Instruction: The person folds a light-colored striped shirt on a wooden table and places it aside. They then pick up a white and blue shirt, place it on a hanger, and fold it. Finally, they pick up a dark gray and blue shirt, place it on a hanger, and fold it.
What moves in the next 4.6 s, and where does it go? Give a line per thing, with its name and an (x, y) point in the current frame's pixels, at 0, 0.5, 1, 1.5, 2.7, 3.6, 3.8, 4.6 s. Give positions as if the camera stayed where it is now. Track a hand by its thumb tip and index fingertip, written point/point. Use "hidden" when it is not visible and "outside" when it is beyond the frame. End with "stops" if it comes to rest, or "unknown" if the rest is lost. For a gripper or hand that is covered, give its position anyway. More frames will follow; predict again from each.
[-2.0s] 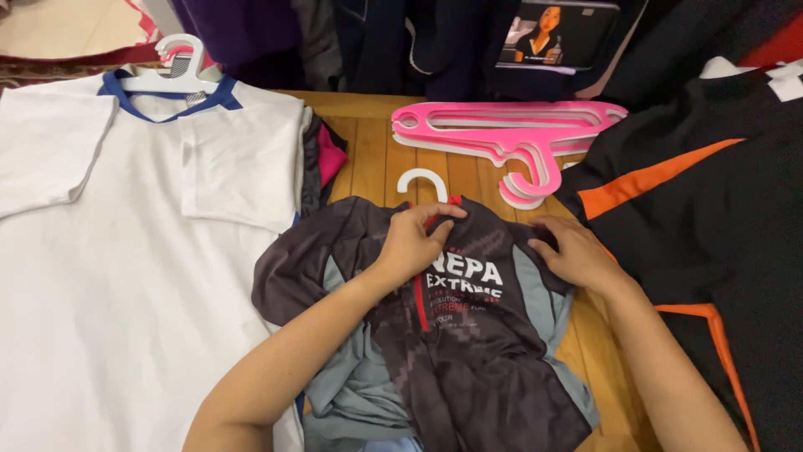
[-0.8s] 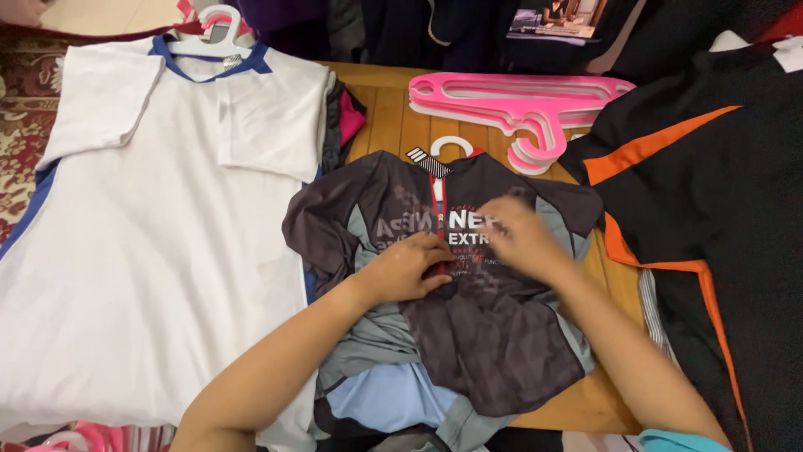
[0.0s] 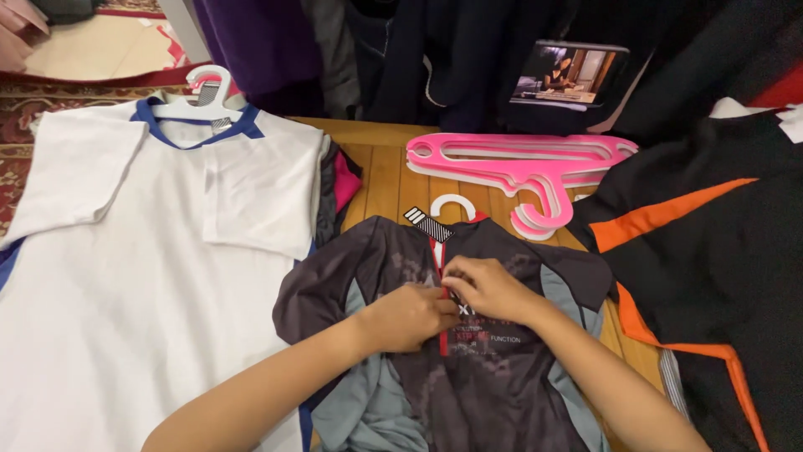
white plastic hanger: (467, 213) (467, 213) (467, 213) (467, 213) (467, 213) (466, 216) (473, 203) (467, 179)
left hand: (431, 329)/(445, 326) (471, 356)/(469, 355) (447, 301)/(442, 305) (433, 278)/(438, 260) (379, 254)/(359, 238) (394, 238)/(387, 229) (415, 202)/(404, 184) (452, 104)/(454, 112)
right hand: (446, 279)/(442, 277) (443, 252)/(443, 248) (434, 261)/(434, 258) (440, 251)/(443, 224) (463, 271)/(432, 277) (476, 246)/(471, 216) (482, 234)/(479, 214) (471, 357)/(479, 321)

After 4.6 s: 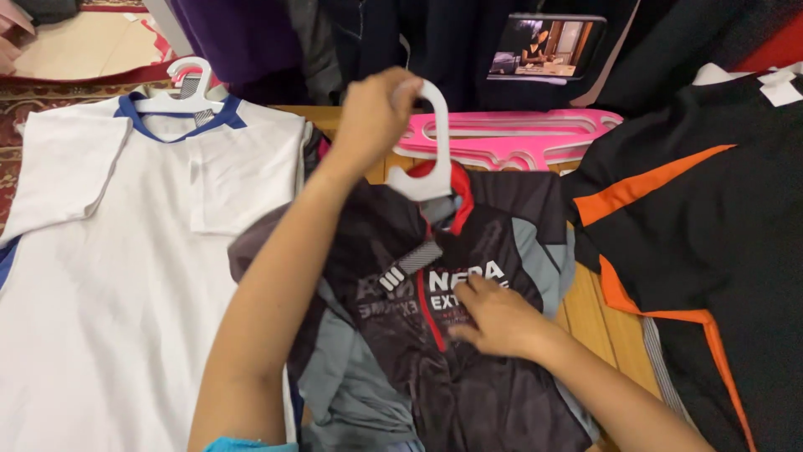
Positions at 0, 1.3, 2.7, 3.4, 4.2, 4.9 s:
dark gray and blue zip shirt: (420, 314) (383, 331) (376, 319) (369, 321) (366, 319) (380, 317)
white plastic hanger: (438, 157) (322, 193) (356, 189) (340, 185) stops
left hand: (416, 82)/(420, 89) (406, 203)/(401, 183) (172, 237)/(182, 231) (172, 259)/(177, 228) (224, 271)/(202, 293) (241, 338)/(220, 354)
right hand: (451, 332)/(459, 297) (588, 232)/(602, 228) (388, 210)/(382, 182) (247, 235)/(229, 221) (506, 296)/(502, 268) (510, 291)/(531, 297)

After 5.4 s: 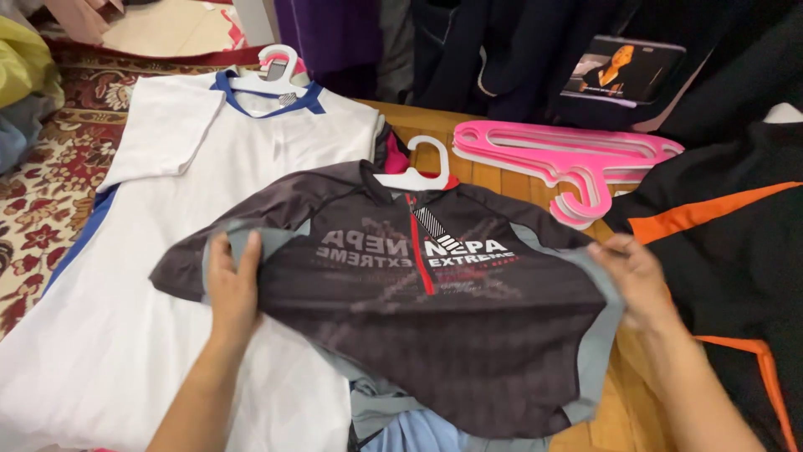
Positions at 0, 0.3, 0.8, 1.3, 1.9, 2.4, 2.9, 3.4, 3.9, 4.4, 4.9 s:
dark gray and blue zip shirt: (420, 295) (428, 276) (429, 276) (432, 281) (430, 263) (435, 253) (432, 251) (446, 347) (435, 304) stops
white plastic hanger: (429, 173) (429, 173) (429, 173) (429, 173) (429, 173) (429, 173) (429, 173) (429, 173) (429, 173) (447, 215) (454, 210)
left hand: (252, 235)/(248, 241) (295, 213)/(276, 206) (263, 214)/(268, 219) (254, 238)/(272, 237) (302, 223)/(281, 207) (278, 238)/(270, 261) (250, 249)/(265, 240) (253, 286)/(245, 306) (387, 210)/(380, 206) (380, 229)/(376, 227) (372, 212)/(374, 207)
right hand: (592, 249)/(605, 247) (581, 232)/(601, 215) (598, 231)/(595, 235) (627, 243)/(612, 242) (574, 262)/(573, 246) (616, 233)/(609, 235) (673, 268)/(651, 265) (640, 329)/(637, 296) (492, 228)/(502, 224) (481, 236)/(484, 232) (485, 236)/(491, 227)

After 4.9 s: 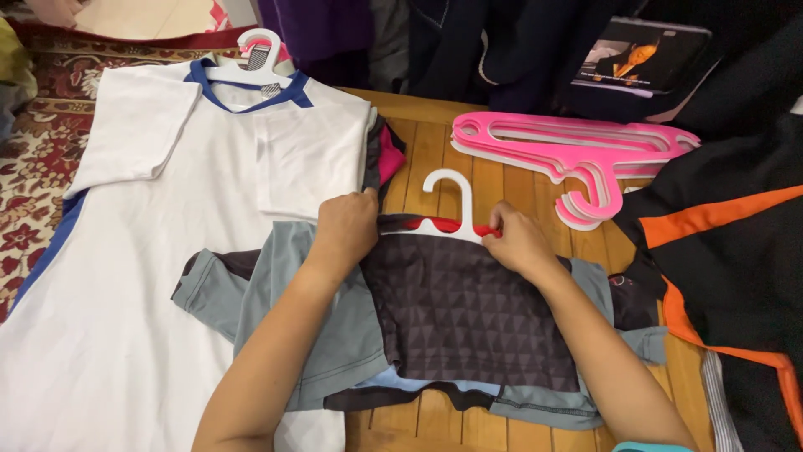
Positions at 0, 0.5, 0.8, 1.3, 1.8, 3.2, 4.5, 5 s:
dark gray and blue zip shirt: (433, 311) (438, 307) (439, 322) (422, 315) (434, 318) (443, 317) (448, 322) (451, 321)
white plastic hanger: (454, 218) (453, 222) (448, 238) (417, 247) (444, 234) (466, 229) (466, 229) (472, 239)
left hand: (365, 214)/(367, 208) (419, 255)/(411, 226) (460, 311)/(442, 285) (358, 210)/(352, 217) (403, 252)/(403, 226) (435, 191)/(422, 177) (388, 152)/(386, 152) (323, 294)/(297, 294)
right hand: (487, 238)/(494, 229) (474, 248)/(481, 219) (457, 228)/(463, 214) (416, 201)/(413, 194) (475, 237)/(494, 228) (502, 251)/(505, 233) (551, 275)/(556, 267) (536, 282)/(555, 273)

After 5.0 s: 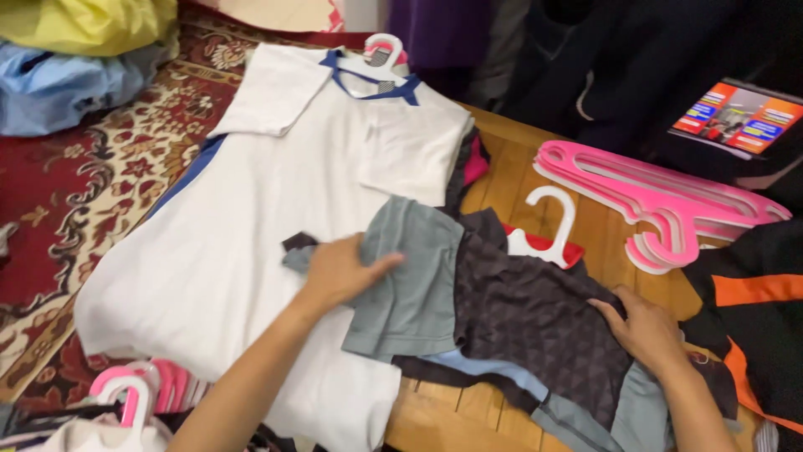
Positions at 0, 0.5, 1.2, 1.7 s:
dark gray and blue zip shirt: (508, 314) (452, 248) (351, 107) (345, 95)
white plastic hanger: (552, 239) (522, 156) (361, 35) (351, 36)
left hand: (404, 257)/(374, 256) (313, 201)/(314, 193) (315, 113)/(314, 99) (339, 152)/(331, 109)
right hand: (592, 305)/(611, 303) (584, 243)/(588, 208) (417, 92)/(436, 87) (348, 173)/(358, 132)

